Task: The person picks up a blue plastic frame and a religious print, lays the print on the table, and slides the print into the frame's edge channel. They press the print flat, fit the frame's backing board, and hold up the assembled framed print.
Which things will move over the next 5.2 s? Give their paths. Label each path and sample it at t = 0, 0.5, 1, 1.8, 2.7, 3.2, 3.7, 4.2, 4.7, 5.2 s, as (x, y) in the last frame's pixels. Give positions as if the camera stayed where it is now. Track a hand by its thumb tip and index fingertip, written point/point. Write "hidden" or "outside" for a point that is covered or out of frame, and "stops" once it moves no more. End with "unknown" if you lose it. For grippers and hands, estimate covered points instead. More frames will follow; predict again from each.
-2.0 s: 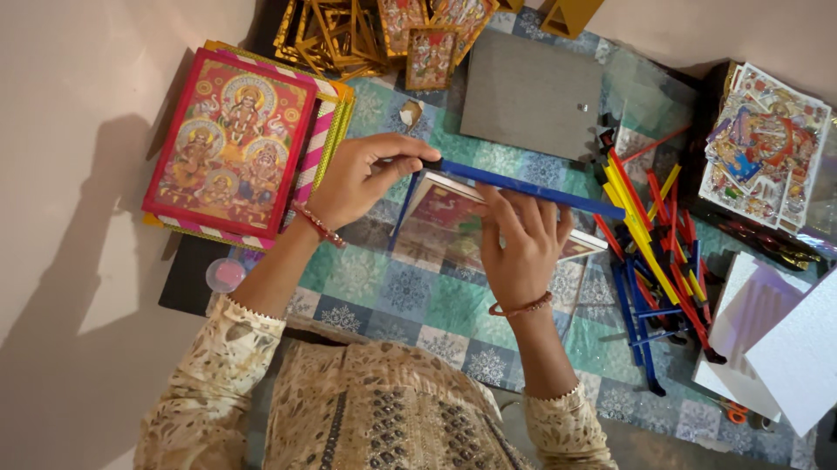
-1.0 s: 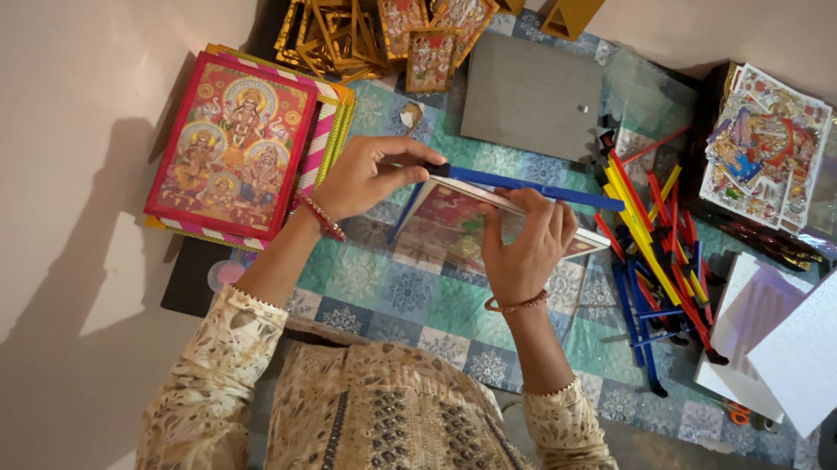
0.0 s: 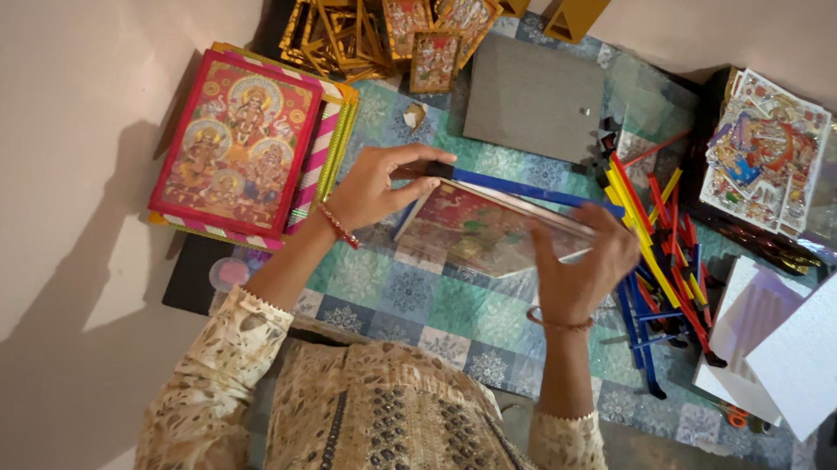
religious print with backing board: (490, 231) (491, 232) (493, 231) (491, 235) (487, 233) (487, 236) (494, 241) (491, 236) (489, 231) (470, 272)
L-shaped blue plastic frame: (521, 191) (515, 204) (517, 205) (516, 207) (515, 203) (515, 207) (516, 206) (527, 205) (527, 186) (494, 193)
left hand: (434, 181)/(451, 158) (431, 181)/(446, 162) (437, 180)/(451, 163) (443, 189)/(458, 170) (452, 191)/(468, 172) (470, 198)/(475, 181) (498, 212)/(494, 198) (498, 203)/(530, 197) (494, 186)/(526, 180) (455, 188)/(489, 186)
right hand: (534, 226)/(584, 213) (588, 244)/(611, 221) (593, 244)/(622, 225) (591, 245)/(602, 232) (589, 242)/(601, 226) (594, 246)/(604, 232) (574, 241)/(582, 223) (585, 239)/(598, 219) (581, 231)/(604, 209) (556, 222)/(581, 195)

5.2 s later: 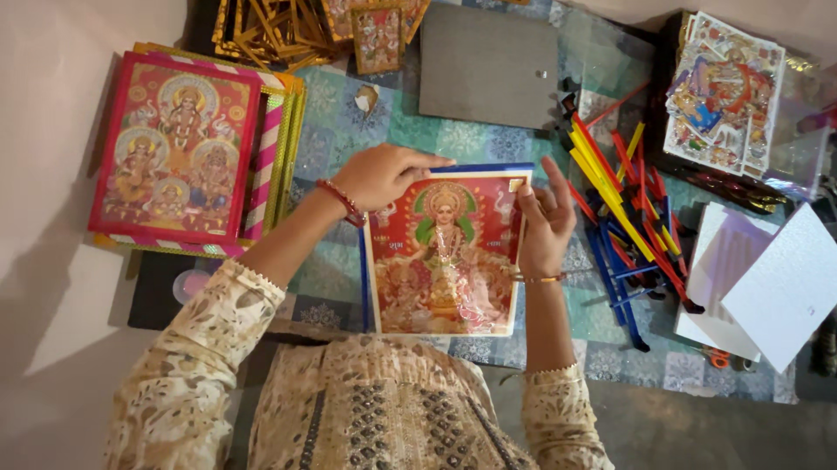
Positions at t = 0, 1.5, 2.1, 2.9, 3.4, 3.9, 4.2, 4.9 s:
religious print with backing board: (445, 252) (428, 238) (430, 227) (428, 225) stops
L-shaped blue plastic frame: (460, 168) (442, 166) (445, 159) (440, 153) stops
blue frame strip with black corners: (621, 291) (621, 291) (621, 291) (621, 291) (621, 291) (621, 291) (613, 293) (679, 264)
left hand: (417, 168)/(451, 162) (381, 173)/(377, 165) (379, 264)/(363, 208) (374, 306)/(373, 241) (364, 291)/(371, 246) (369, 313)/(369, 249) (365, 314)/(367, 250) (367, 302)/(363, 244)
right hand: (523, 190)/(545, 160) (496, 200)/(504, 179) (497, 190)/(506, 171) (492, 171)/(491, 171) (488, 181)/(495, 185) (612, 228)/(616, 229) (593, 280)/(610, 272) (710, 240)/(696, 234)

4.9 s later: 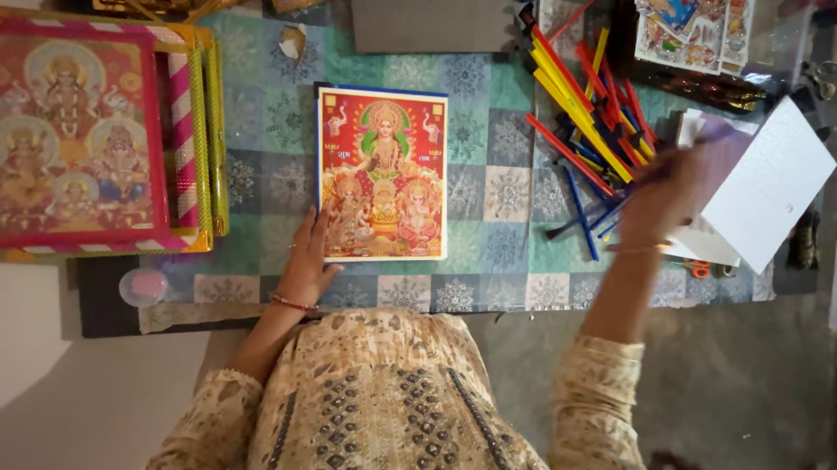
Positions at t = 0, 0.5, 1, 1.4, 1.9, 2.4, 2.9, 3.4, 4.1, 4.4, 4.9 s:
religious print with backing board: (383, 175) (383, 175) (383, 175) (383, 175) (383, 175) (383, 175) (384, 177) (381, 203) (374, 225) stops
L-shaped blue plastic frame: (382, 89) (382, 89) (382, 89) (382, 89) (382, 89) (382, 89) (381, 91) (377, 118) (365, 142) (364, 147) (365, 151)
blue frame strip with black corners: (654, 183) (468, 190) (451, 173) (446, 168) (464, 165) (468, 163) (458, 164) (441, 179) (443, 199) (441, 202) (437, 209)
left hand: (341, 268)/(324, 209) (340, 264)/(325, 210) (339, 264)/(326, 214) (341, 265)/(330, 216) (342, 264)/(332, 214) (346, 269)/(328, 213) (345, 147)/(311, 107) (330, 165)/(318, 127) (400, 162)/(409, 149) (405, 166)/(409, 156) (413, 159)/(407, 160)
right hand: (686, 151)/(672, 146) (474, 136)/(470, 133) (459, 129)/(469, 122) (452, 133)/(463, 120) (467, 140)/(470, 123) (472, 145)/(472, 125) (456, 122)/(465, 92) (451, 148)/(447, 123) (453, 155)/(454, 145) (453, 158)/(455, 146) (445, 165)/(442, 154)

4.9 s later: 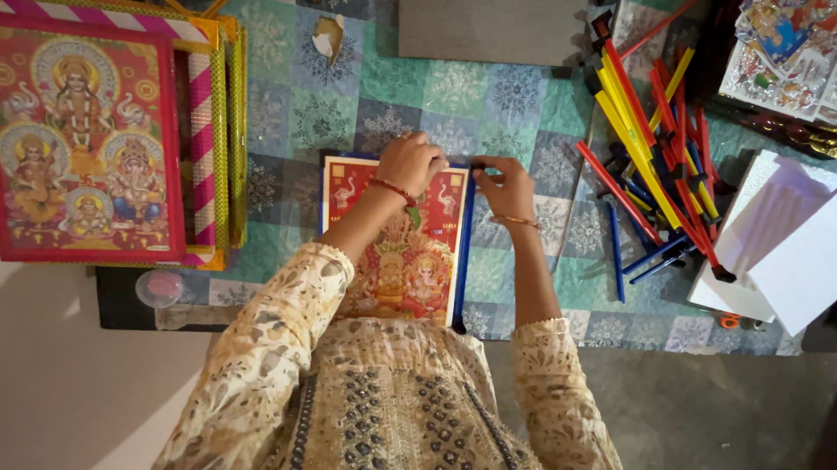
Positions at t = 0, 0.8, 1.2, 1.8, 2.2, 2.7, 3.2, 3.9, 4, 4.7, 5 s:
religious print with backing board: (395, 243) (398, 256) (403, 260) (404, 260) (394, 283) (393, 299) (393, 298) (394, 299) (394, 299) (392, 296) (387, 310)
L-shaped blue plastic frame: (395, 158) (399, 184) (406, 188) (407, 188) (397, 241) (394, 263) (394, 261) (397, 265) (396, 265) (393, 263) (390, 298)
blue frame strip with black corners: (466, 248) (516, 257) (509, 249) (485, 267) (497, 285) (495, 297) (494, 299) (485, 302) (484, 302) (483, 300) (485, 315)
left hand: (445, 163)/(438, 162) (462, 191)/(454, 192) (471, 198)/(463, 197) (472, 200)/(463, 198) (471, 252)/(470, 236) (466, 280)/(466, 260) (469, 278)/(466, 260) (474, 281)/(473, 264) (472, 280)/(472, 263) (470, 278)/(469, 263) (477, 299)/(471, 285)
right hand: (478, 173)/(477, 160) (513, 184)/(512, 168) (502, 201)/(501, 171) (513, 207)/(512, 196) (533, 252)/(538, 231) (527, 264)/(525, 246) (523, 266)/(519, 249) (525, 280)/(523, 259) (528, 279)/(526, 258) (523, 276)/(522, 257) (520, 307)/(523, 283)

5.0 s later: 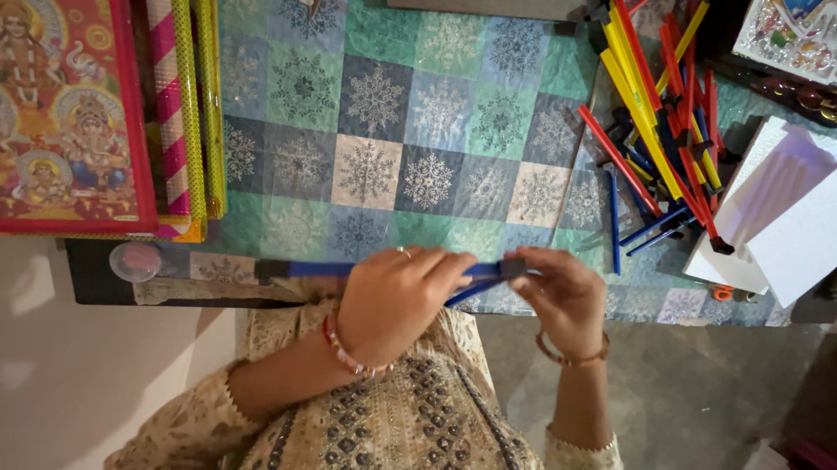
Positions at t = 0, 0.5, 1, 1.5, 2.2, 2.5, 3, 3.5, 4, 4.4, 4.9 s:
religious print with backing board: (377, 283) (375, 239) (382, 250) (382, 258) (382, 220) (376, 190) (388, 140) (398, 116) (394, 136) (399, 149) (402, 149)
L-shaped blue plastic frame: (379, 270) (371, 260) (376, 324) (378, 338) (375, 261) (375, 186) (384, 65) (419, 12) (404, 34) (399, 48) (404, 51)
blue frame strip with black corners: (479, 287) (522, 258) (528, 300) (519, 302) (533, 250) (534, 192) (488, 151) (470, 152) (464, 161) (471, 156) (473, 152)
left hand: (471, 271)/(465, 256) (464, 268)/(474, 247) (477, 322)/(483, 294) (477, 338)/(480, 311) (472, 270)/(485, 246) (499, 199)/(503, 177) (480, 85)/(507, 36) (327, 82)/(307, 60) (328, 105)/(312, 95) (334, 116)/(317, 100) (331, 43)/(342, 35)
right hand: (515, 279)/(519, 254) (522, 271)/(531, 246) (544, 318)/(552, 306) (543, 330)/(548, 322) (534, 258)/(565, 248) (535, 202)/(557, 183) (497, 117)/(548, 64) (482, 89)/(518, 46) (477, 85)/(488, 72) (464, 100)/(477, 84) (377, 249)/(365, 217)

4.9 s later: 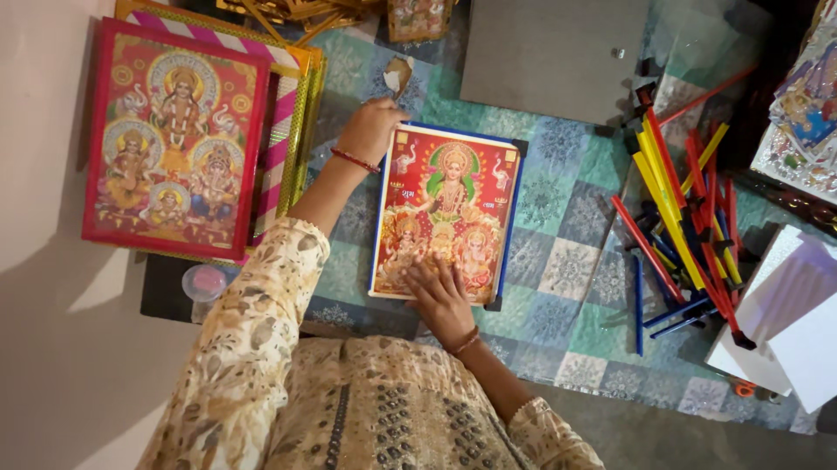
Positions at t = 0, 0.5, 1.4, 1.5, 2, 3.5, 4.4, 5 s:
religious print with backing board: (446, 214) (444, 217) (436, 203) (436, 200) (440, 195) (435, 190) stops
L-shaped blue plastic frame: (459, 133) (458, 135) (449, 119) (449, 117) (459, 113) (365, 181) stops
blue frame strip with black corners: (510, 225) (510, 225) (506, 211) (507, 207) stops
left hand: (399, 120)/(409, 115) (403, 134)/(407, 121) (399, 269)/(362, 232) (395, 267)/(362, 231) (384, 252)/(366, 225) (374, 253)/(371, 247) (468, 278)/(472, 272) (469, 274)/(466, 269)
right hand: (410, 302)/(404, 271) (408, 299)/(404, 271) (491, 291)/(499, 285) (492, 287)/(499, 281) (495, 281)/(498, 275) (490, 287)/(487, 277) (495, 289)/(493, 277) (501, 288)/(497, 277)

